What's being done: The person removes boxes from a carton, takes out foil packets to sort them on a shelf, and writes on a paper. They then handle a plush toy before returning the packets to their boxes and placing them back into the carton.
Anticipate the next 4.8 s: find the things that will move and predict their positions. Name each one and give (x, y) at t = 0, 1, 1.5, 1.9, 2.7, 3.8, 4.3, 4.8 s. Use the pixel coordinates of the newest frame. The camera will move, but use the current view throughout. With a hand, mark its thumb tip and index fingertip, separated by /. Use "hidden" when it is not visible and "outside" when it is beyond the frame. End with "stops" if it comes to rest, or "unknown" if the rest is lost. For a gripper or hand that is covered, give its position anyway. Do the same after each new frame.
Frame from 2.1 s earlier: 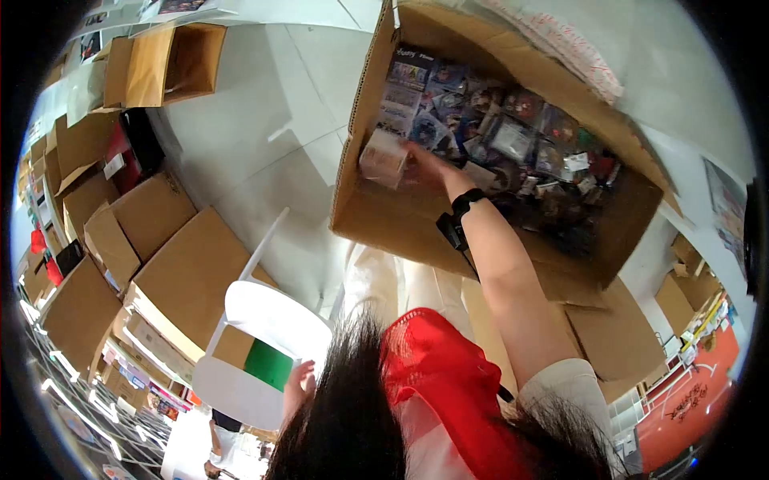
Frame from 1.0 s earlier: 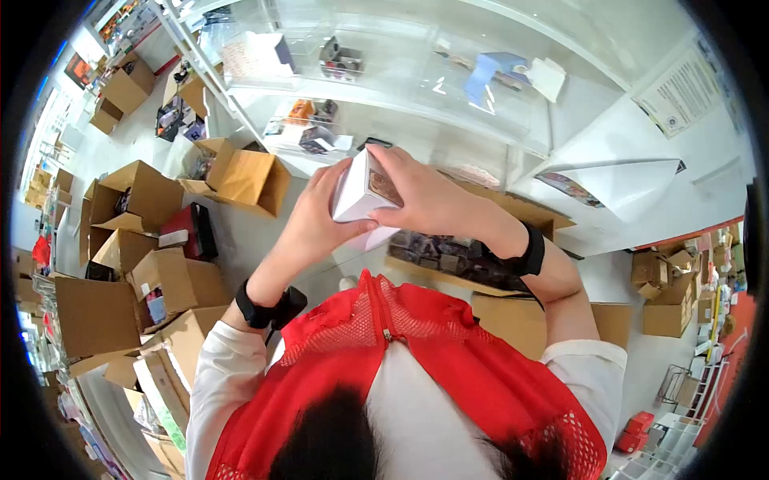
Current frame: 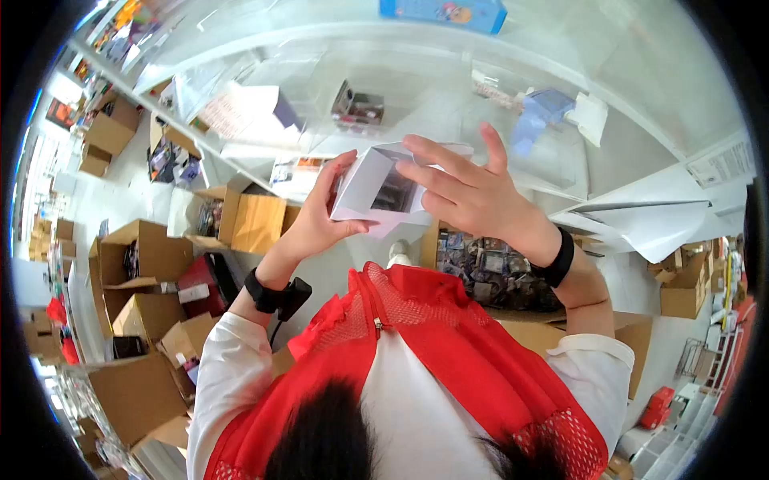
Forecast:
small white product box: (379, 190) (439, 87) (436, 87) (432, 85) (420, 103) hidden hidden hidden
bunch of silver foil packets: hidden hidden hidden (456, 119) (486, 130) (422, 86) (409, 83) (423, 79)
left hand: (371, 232)/(354, 155) (438, 78)/(440, 72) (468, 111)/(468, 108) (442, 75)/(439, 68) (404, 102)/(392, 86) (415, 71)/(425, 74) (411, 79)/(419, 74) (426, 86)/(426, 70)
right hand: (432, 188)/(430, 191) (438, 103)/(437, 92) (465, 93)/(453, 80) (477, 113)/(458, 104) (501, 110)/(492, 119) (431, 82)/(442, 79) (472, 84)/(468, 75) (451, 72)/(454, 59)

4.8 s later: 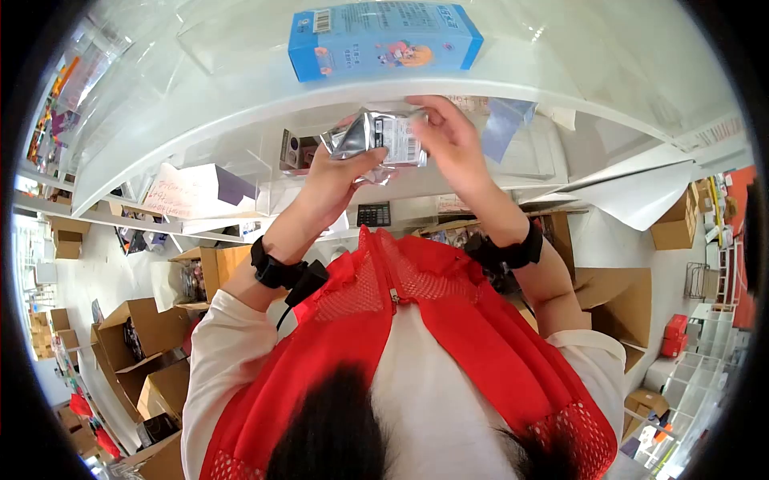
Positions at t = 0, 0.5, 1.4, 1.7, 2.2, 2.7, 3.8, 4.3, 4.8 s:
small white product box: hidden (377, 125) (377, 125) (377, 125) (377, 125) (377, 125) (377, 125) (374, 144) (381, 135)
bunch of silver foil packets: (376, 140) (428, 153) (421, 170) (391, 175) (407, 153) (372, 159) (366, 162) (385, 114) (377, 137)
left hand: (382, 150)/(376, 122) (298, 151)/(313, 117) (297, 166)/(284, 133) (363, 204)/(385, 189) (325, 175)/(335, 126) (360, 168)/(355, 141) (347, 158)/(341, 141) (367, 141)/(348, 121) (368, 140)/(363, 148)
right hand: (410, 127)/(410, 102) (444, 157)/(445, 138) (441, 177)/(435, 143) (411, 162)/(390, 134) (419, 148)/(424, 115) (400, 143)/(402, 129) (381, 152)/(379, 138) (380, 114)/(394, 94) (382, 148)/(378, 139)

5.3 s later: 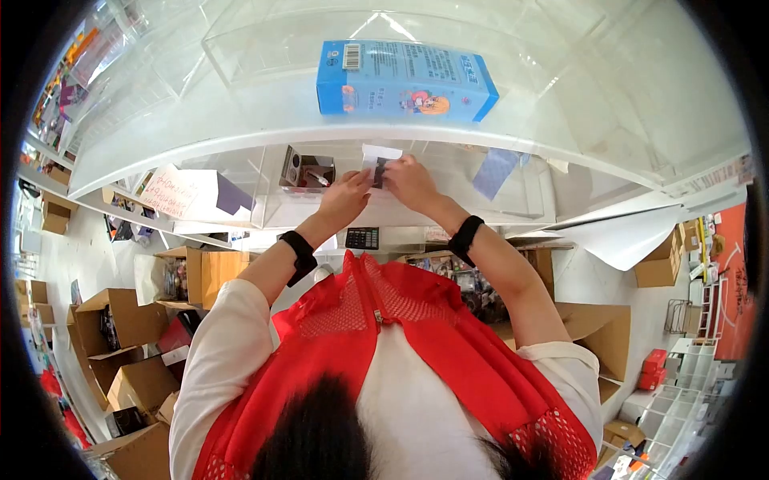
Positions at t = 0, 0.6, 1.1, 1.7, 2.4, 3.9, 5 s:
small white product box: (380, 167) (375, 180) (359, 187) (366, 187) (375, 186) stops
paper sheet with red writing: (186, 194) (186, 194) (186, 194) (162, 197) (148, 208) (98, 189) (106, 168)
red and white marker: hidden hidden hidden hidden hidden (89, 165) (97, 147)
left hand: (366, 196)/(371, 179) (359, 198)/(366, 178) (344, 221)/(353, 196) (160, 216)/(139, 208) (126, 209)/(127, 205) (59, 117)/(60, 98) (71, 96)/(75, 73)
right hand: (388, 180)/(388, 176) (385, 191)/(380, 176) (356, 184)/(359, 175) (311, 184)/(332, 172) (323, 172)/(328, 169) (85, 173)/(85, 161) (92, 149)/(92, 144)

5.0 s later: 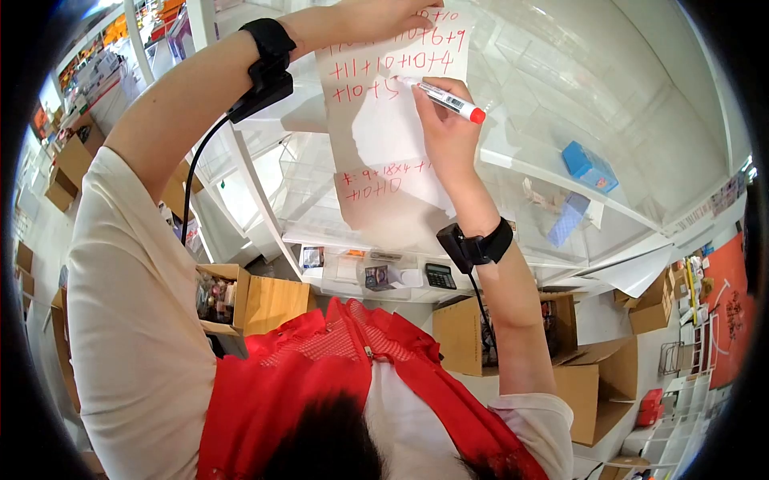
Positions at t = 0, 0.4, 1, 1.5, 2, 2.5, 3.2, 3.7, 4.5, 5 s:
small white product box: (505, 226) (505, 226) (505, 226) (505, 226) (505, 226) (503, 221) (531, 335) (585, 422) (619, 435) (588, 408)
paper sheet with red writing: (394, 120) (384, 122) (355, 163) (359, 187) (342, 202) stops
red and white marker: (443, 98) (542, 238) (497, 263) (486, 262) (486, 210) hidden hidden hidden hidden hidden
left hand: (426, 24)/(433, 10) (305, 47)/(307, 27) (285, 187)/(279, 179) (301, 181)/(296, 172) (308, 236)/(281, 218) (336, 311)/(311, 294) (521, 346)/(517, 310) (578, 424)/(595, 407) (620, 404)/(624, 396) (598, 362)/(599, 353)
right hand: (418, 92)/(424, 88) (526, 237)/(553, 213) (480, 256)/(488, 237) (476, 274)/(481, 259) (481, 209)/(487, 202) (498, 228)/(503, 206) (529, 350)/(555, 323) (576, 435)/(594, 420) (622, 437)/(616, 435) (595, 409)/(581, 412)

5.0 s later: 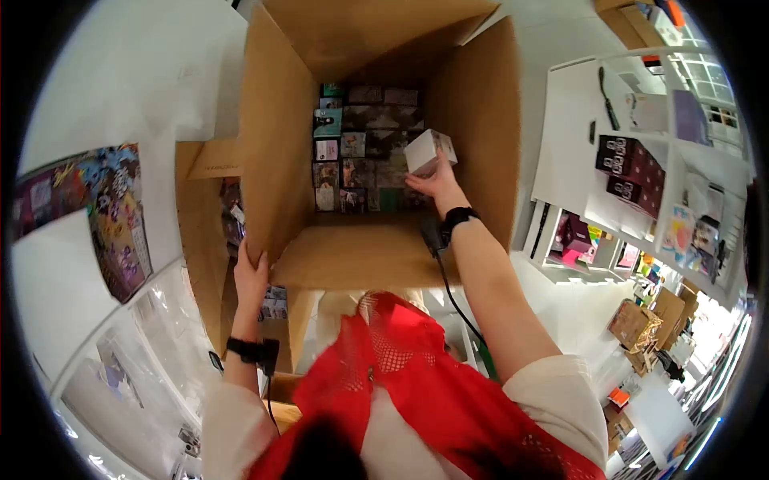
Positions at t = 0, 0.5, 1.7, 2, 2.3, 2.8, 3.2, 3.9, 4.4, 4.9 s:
small white product box: (429, 152) (386, 134) hidden hidden hidden hidden hidden hidden hidden hidden
lavender Blue Lock card box: hidden hidden (270, 316) (270, 316) (285, 300) (257, 333) (233, 419) outside outside outside
left hand: (264, 253)/(246, 236) (258, 281)/(247, 277) (261, 350)/(258, 339) (279, 373)/(274, 367) (286, 372)/(277, 365) (284, 373)/(274, 364) (233, 421)/(229, 405) outside outside outside
right hand: (439, 146)/(429, 170) (386, 140)/(391, 143) (213, 276)/(213, 263) (251, 320)/(255, 310) (293, 295)/(285, 293) (255, 323)/(261, 314) (223, 411)/(224, 402) outside unknown

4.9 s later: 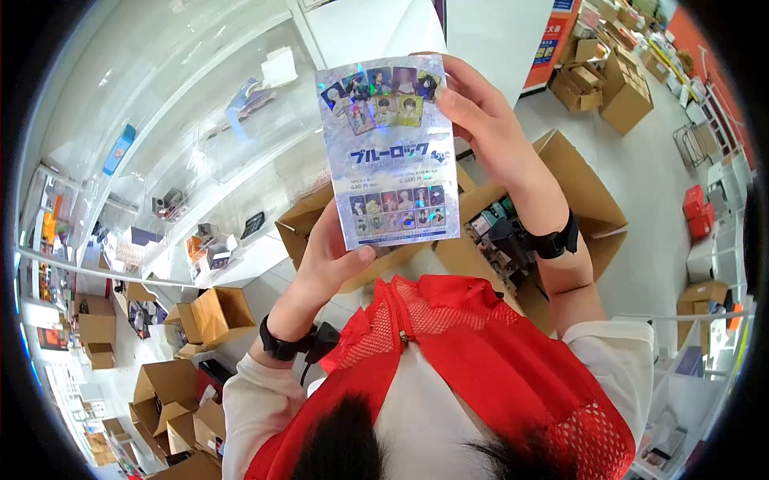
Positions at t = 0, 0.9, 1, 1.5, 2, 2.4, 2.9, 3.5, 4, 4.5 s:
lavender Blue Lock card box: (388, 152) (204, 207) (208, 207) (219, 197) (205, 210) (206, 207) (209, 205) (235, 201) (221, 214) (177, 212)
stack of blue foil card packets: hidden hidden hidden hidden hidden (229, 204) (220, 198) (240, 199) (253, 200) (213, 156)
left hand: (374, 249)/(365, 188) (219, 243)/(197, 198) (224, 239)/(199, 196) (262, 215)/(207, 183) (245, 235)/(207, 189) (238, 226)/(207, 189) (240, 217)/(208, 185) (234, 216)/(243, 180) (230, 235)/(215, 198) (193, 232)/(157, 209)
right hand: (437, 94)/(418, 64) (235, 228)/(209, 174) (227, 223)/(199, 178) (220, 198)/(229, 168) (220, 179)/(219, 159) (244, 235)/(230, 231) (236, 231)/(225, 211) (265, 190)/(267, 192) (256, 204)/(263, 205) (238, 136)/(234, 133)

